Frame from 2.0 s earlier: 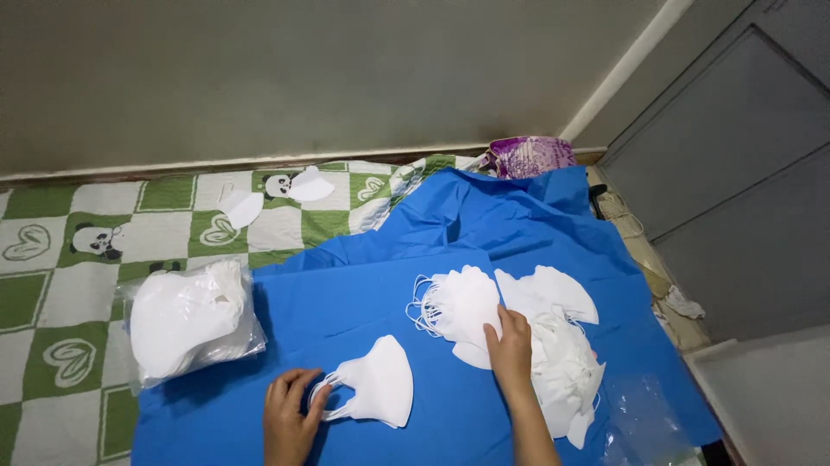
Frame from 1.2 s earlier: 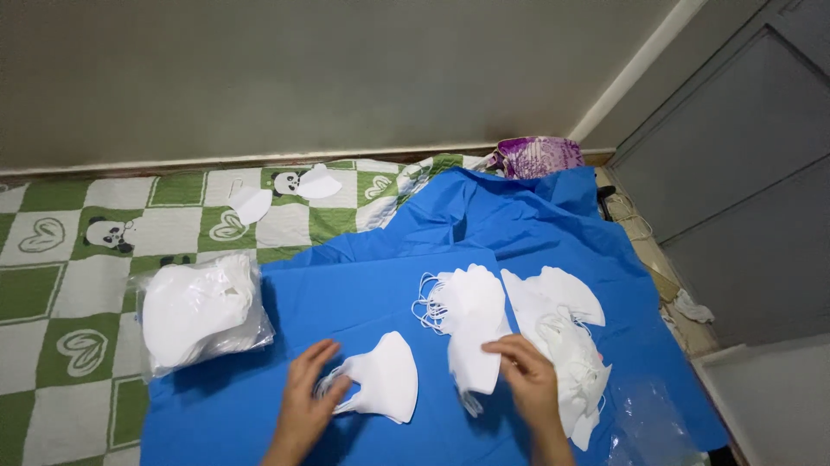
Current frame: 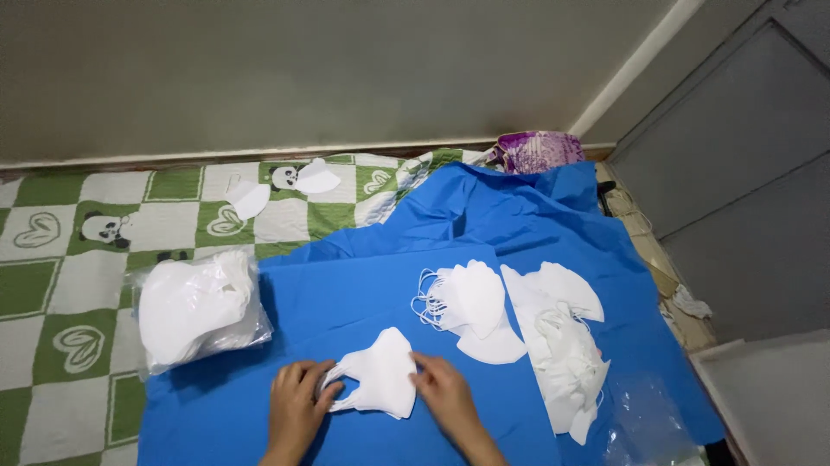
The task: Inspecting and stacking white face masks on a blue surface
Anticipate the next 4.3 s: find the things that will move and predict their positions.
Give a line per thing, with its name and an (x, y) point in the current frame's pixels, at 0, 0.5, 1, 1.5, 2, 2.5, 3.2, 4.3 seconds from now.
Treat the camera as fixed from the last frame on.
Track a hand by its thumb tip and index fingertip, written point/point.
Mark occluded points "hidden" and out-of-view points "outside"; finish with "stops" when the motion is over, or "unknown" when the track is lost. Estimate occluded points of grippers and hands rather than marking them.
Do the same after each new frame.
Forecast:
white face mask: (477, 296) (470, 295) (466, 318) (405, 378) (382, 372) (385, 374) (385, 374) hidden
white face mask: hidden hidden hidden (476, 297) (476, 297) (476, 297) (480, 298) (380, 373)
left hand: (340, 384)/(333, 362) (337, 382)/(329, 362) (334, 378)/(327, 354) (363, 385)/(365, 376) (334, 385)/(330, 362) (335, 388)/(322, 362) (340, 388)/(326, 361) (333, 387)/(336, 364)
right hand: (412, 378)/(411, 353) (474, 303)/(487, 281) (492, 325)/(480, 313) (442, 378)/(428, 367) (406, 367)/(404, 346) (489, 320)/(497, 304) (494, 309)/(497, 307) (404, 373)/(400, 351)

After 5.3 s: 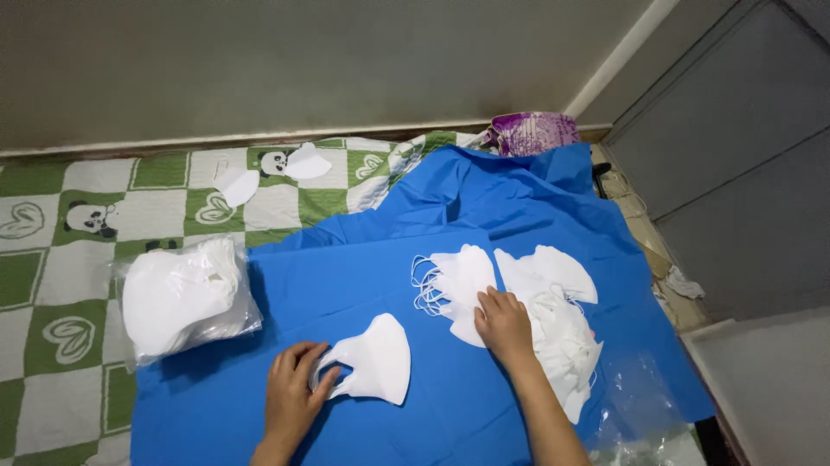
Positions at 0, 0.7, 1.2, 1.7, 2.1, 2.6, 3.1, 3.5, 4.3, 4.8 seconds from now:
white face mask: (468, 277) (471, 276) (415, 340) (375, 358) (373, 357) (378, 359) (378, 359) (378, 359) hidden hidden
white face mask: hidden hidden (466, 276) (466, 276) (466, 276) (466, 276) (463, 274) (462, 289) (376, 359) (378, 358)
left hand: (338, 370)/(327, 345) (338, 371)/(325, 344) (378, 364)/(378, 337) (329, 367)/(326, 349) (326, 366)/(326, 350) (328, 369)/(321, 346) (332, 369)/(324, 348) (328, 366)/(314, 334) (326, 368)/(326, 352) (331, 371)/(323, 348)
right hand: (480, 308)/(480, 294) (483, 285)/(487, 280) (449, 341)/(455, 315) (400, 366)/(401, 337) (399, 364)/(395, 341) (462, 288)/(494, 264) (478, 288)/(485, 273) (491, 299)/(490, 293) (404, 371)/(403, 337) (439, 339)/(439, 320)

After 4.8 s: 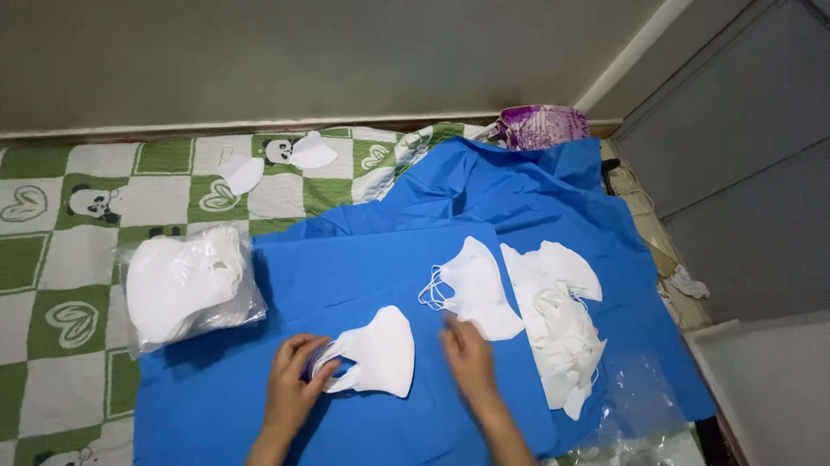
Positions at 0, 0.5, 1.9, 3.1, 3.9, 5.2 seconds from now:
white face mask: (473, 272) (475, 273) (377, 355) (376, 345) (376, 345) hidden
white face mask: (494, 321) (494, 321) (494, 321) (488, 316) (415, 379) (382, 354)
left hand: (335, 363)/(328, 340) (324, 361)/(322, 344) (328, 355)/(331, 346) (315, 359)/(313, 340) (398, 368)/(391, 372) (332, 361)/(324, 339)
right hand: (444, 334)/(445, 314) (476, 300)/(498, 281) (409, 359)/(410, 329) (501, 327)/(524, 319) (448, 365)/(462, 327) (487, 285)/(491, 270)

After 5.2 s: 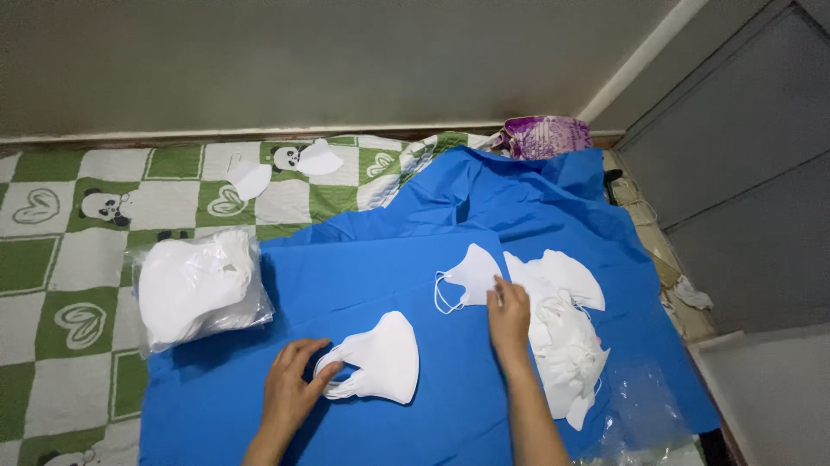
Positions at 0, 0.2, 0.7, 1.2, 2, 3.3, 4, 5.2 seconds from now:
white face mask: (475, 274) (474, 273) (476, 284) (408, 361) (383, 356) stops
bunch of white face masks: hidden hidden (571, 340) (571, 340) (571, 340) (583, 324) (598, 275) (481, 301)
left hand: (338, 363)/(329, 342) (331, 362)/(324, 343) (327, 356)/(317, 330) (353, 358)/(356, 345) (335, 358)/(336, 348) stops
right hand: (491, 291)/(495, 275) (482, 280)/(503, 257) (497, 286)/(494, 291) (442, 364)/(450, 331) (414, 364)/(413, 337) (575, 328)/(571, 334) (588, 302)/(584, 311) (511, 268)/(519, 263)

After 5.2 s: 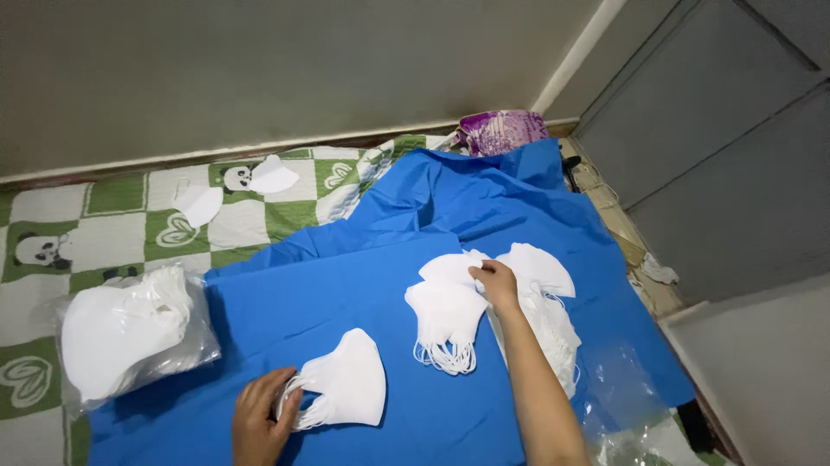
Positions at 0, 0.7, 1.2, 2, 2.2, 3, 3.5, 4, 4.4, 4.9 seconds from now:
white face mask: (453, 268) (428, 389) (336, 423) (341, 378) (341, 379) (347, 379) (347, 379) (347, 379) hidden hidden
white face mask: hidden hidden (432, 306) (432, 306) (432, 306) (432, 306) (430, 303) (438, 348) (356, 395) (343, 381)
left hand: (299, 392)/(294, 369) (306, 381)/(301, 339) (333, 420)/(319, 433) (297, 394)/(293, 361) (286, 401)/(292, 367) (288, 395)/(282, 373) (290, 395)/(284, 374) (363, 404)/(334, 346) (309, 393)/(312, 384) (304, 394)/(300, 369)
right hand: (471, 269)/(480, 262) (458, 333)/(463, 346) (378, 406)/(375, 377) (387, 384)/(372, 359) (386, 388)/(368, 363) (451, 310)/(450, 275) (453, 309)/(454, 282) (469, 343)/(457, 337) (395, 384)/(400, 353) (374, 376)/(371, 349)

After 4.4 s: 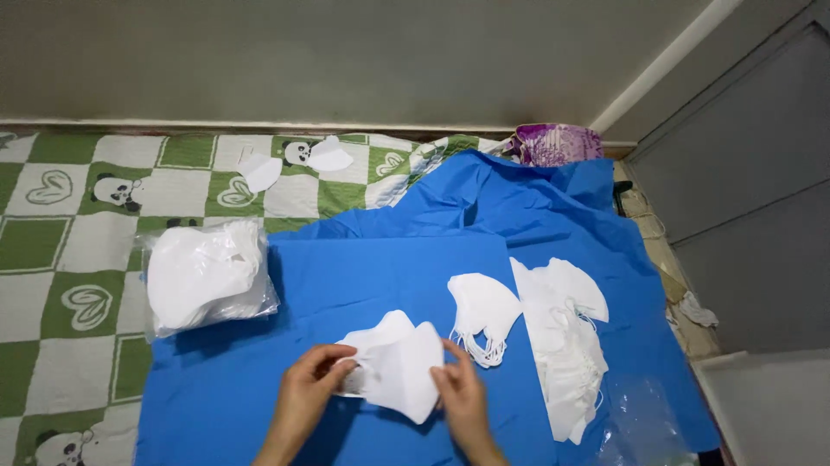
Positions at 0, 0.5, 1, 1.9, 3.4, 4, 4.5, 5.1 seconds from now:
white face mask: (402, 371) (383, 358) (386, 359) (386, 359) hidden hidden hidden hidden
white face mask: (485, 303) (485, 303) (485, 303) (474, 300) (386, 361) stops
white face mask: hidden hidden hidden hidden (483, 301) (483, 301) (474, 300) (496, 325)
left hand: (351, 363)/(355, 355) (341, 365)/(341, 340) (334, 363)/(326, 336) (331, 362)/(326, 341) (342, 358)/(341, 344) (339, 364)/(327, 332) (327, 361)/(321, 336) (331, 361)/(322, 334)
right hand: (432, 370)/(440, 342) (409, 360)/(411, 333) (480, 313)/(476, 297) (485, 314)/(488, 284) (412, 359)/(409, 338) (464, 325)/(462, 313) (486, 311)/(487, 277) (519, 316)/(510, 312)

